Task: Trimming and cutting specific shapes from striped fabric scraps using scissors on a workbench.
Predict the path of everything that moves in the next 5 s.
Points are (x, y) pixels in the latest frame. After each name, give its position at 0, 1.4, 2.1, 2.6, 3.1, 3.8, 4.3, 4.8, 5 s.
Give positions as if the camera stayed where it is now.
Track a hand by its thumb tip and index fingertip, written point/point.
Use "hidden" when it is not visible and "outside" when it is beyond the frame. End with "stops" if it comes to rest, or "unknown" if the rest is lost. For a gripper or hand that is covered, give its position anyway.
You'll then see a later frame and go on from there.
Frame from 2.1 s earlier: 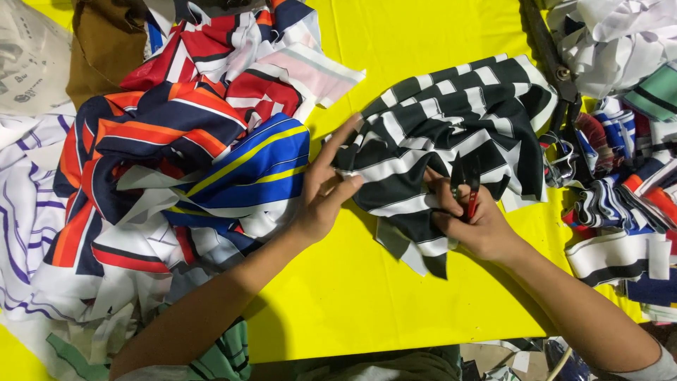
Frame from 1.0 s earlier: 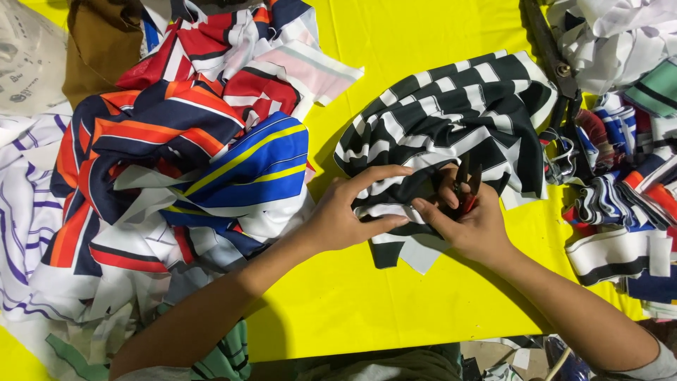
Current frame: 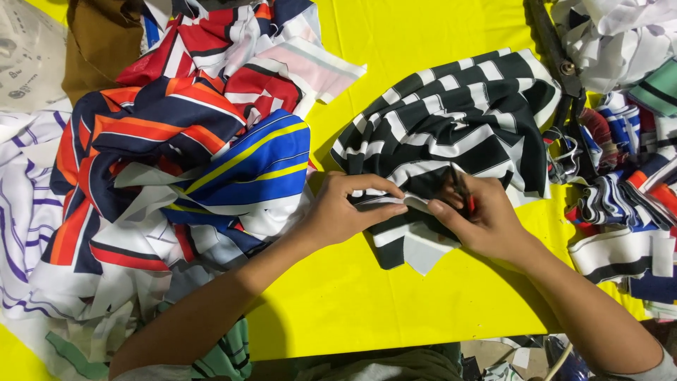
red-handled thread snips: (463, 194) hidden (415, 203) (412, 214) (418, 219) stops
left hand: (402, 206)/(405, 194) (386, 180)/(400, 153) (391, 208)/(406, 174) (391, 223)/(410, 189) (391, 231)/(414, 196) (391, 233)/(416, 200) stops
right hand: (431, 204)/(453, 215) (432, 205)/(414, 225) (424, 215)/(408, 205) (429, 220)/(413, 208) (428, 221)/(415, 215) (428, 223)/(417, 222) (429, 225)/(421, 230) (429, 227)/(423, 236) (427, 227)/(423, 238)

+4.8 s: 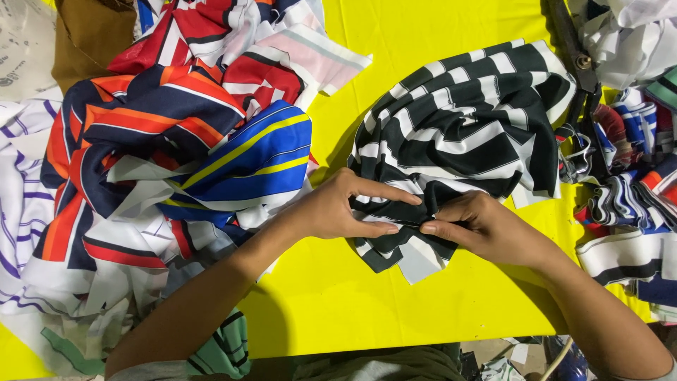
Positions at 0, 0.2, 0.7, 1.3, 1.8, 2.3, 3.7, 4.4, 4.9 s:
red-handled thread snips: (424, 220) (424, 220) (426, 217) (425, 218) (425, 218) (425, 218) (425, 218) (423, 189) (483, 176)
left hand: (397, 235)/(425, 201) (397, 235)/(424, 201) (397, 233)/(424, 199) (398, 233)/(425, 199) (398, 233)/(426, 199) (398, 234)/(425, 199) (398, 232)/(425, 197) (357, 145)/(356, 99) (369, 163)/(338, 123)
right hand: (434, 226)/(428, 235) (432, 226)/(427, 237) (431, 225)/(433, 243) (430, 225)/(432, 242) (430, 227)/(432, 242) (426, 226)/(430, 243) (428, 226)/(427, 240) (435, 208)/(432, 207) (499, 176)/(457, 182)

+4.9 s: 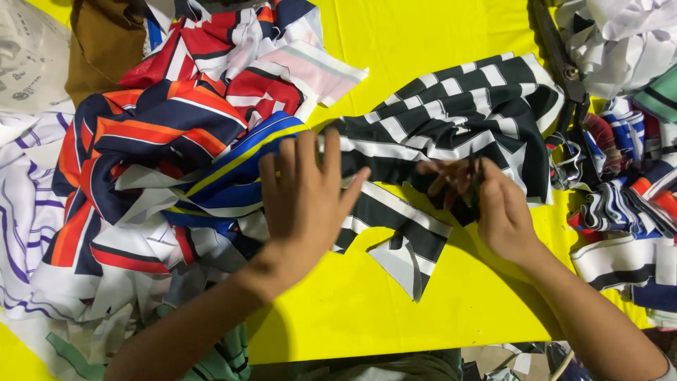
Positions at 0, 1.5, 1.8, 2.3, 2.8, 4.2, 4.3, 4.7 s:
black and white striped fabric: (450, 146) (467, 157) (465, 157) (464, 157) (463, 158) stops
red-handled thread snips: (474, 183) (434, 186) (430, 190) (413, 211) (420, 202) (433, 201) (437, 203) (417, 210)
left hand: (365, 171)/(334, 134) (380, 188)/(369, 177) (380, 190)/(382, 149) (375, 189)/(381, 141) (371, 189)/(385, 156) (388, 198)/(389, 185) (387, 203)/(390, 185) (385, 200)/(392, 171)
right hand: (488, 182)/(449, 189) (439, 177)/(419, 198) (435, 187)/(418, 200) (413, 214)/(398, 226) (425, 195)/(406, 219) (437, 200)/(418, 204) (442, 202)/(420, 203) (422, 209)/(403, 217)

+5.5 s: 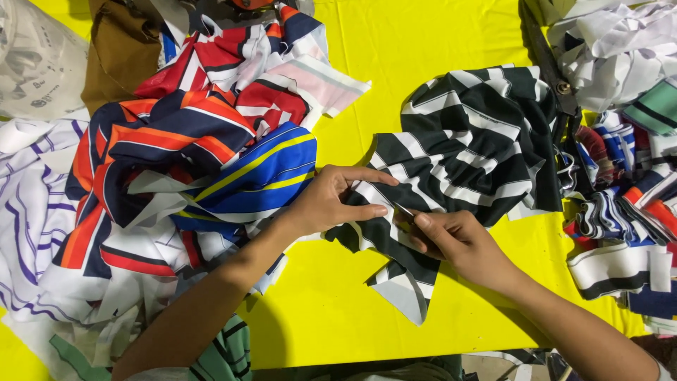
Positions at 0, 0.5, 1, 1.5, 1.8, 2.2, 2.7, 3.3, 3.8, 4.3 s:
right hand: (416, 219)/(409, 256) (418, 214)/(405, 249) (414, 219)/(406, 252) (415, 219)/(406, 250) (417, 222)/(404, 246) (416, 222)/(404, 247) (417, 221)/(406, 248) (416, 224)/(400, 243) (414, 224)/(396, 240) (413, 227)/(393, 231)

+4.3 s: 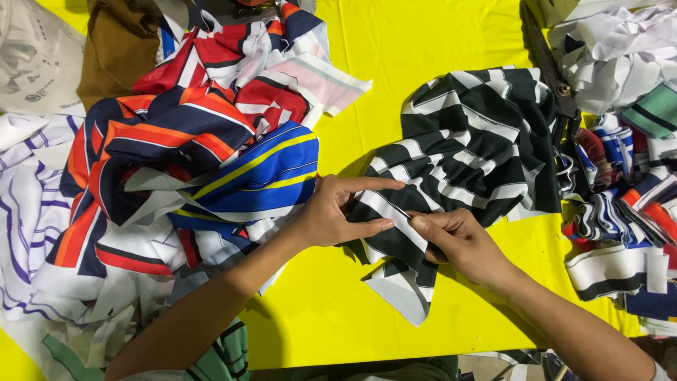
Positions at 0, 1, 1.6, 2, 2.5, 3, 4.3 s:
right hand: (412, 226)/(392, 230) (411, 226)/(391, 225) (410, 228)/(391, 229) (410, 225)/(389, 225) (411, 227)/(393, 236) (411, 226)/(392, 227) (409, 225)/(395, 245)

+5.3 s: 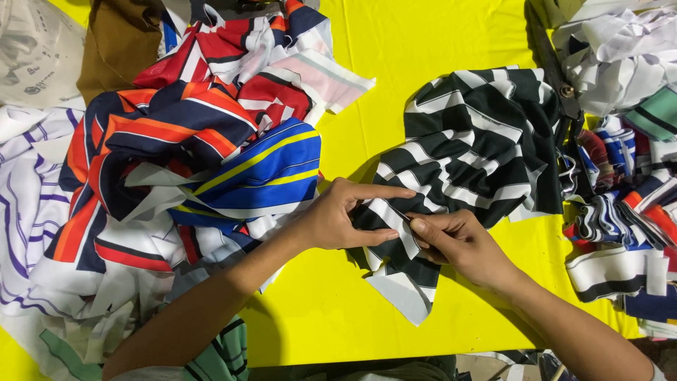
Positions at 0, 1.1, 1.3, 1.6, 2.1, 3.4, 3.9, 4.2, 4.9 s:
red-handled thread snips: (409, 217) (450, 194) (478, 194) (454, 186) (460, 197) (436, 231) (444, 204) (452, 220) (427, 224)
left hand: (392, 239)/(413, 194) (396, 219)/(382, 189) (401, 229)/(390, 186) (401, 220)/(389, 201) (384, 207)/(384, 207) (380, 178)/(397, 166) (379, 199)/(396, 157) (403, 254)/(423, 209) (401, 215)/(410, 201)
right hand: (411, 224)/(411, 255) (463, 188)/(431, 194) (442, 193)/(441, 186) (436, 178)/(428, 173) (442, 188)/(440, 174) (398, 231)/(408, 188) (433, 210)/(433, 204) (437, 226)/(437, 225) (416, 234)/(417, 238)

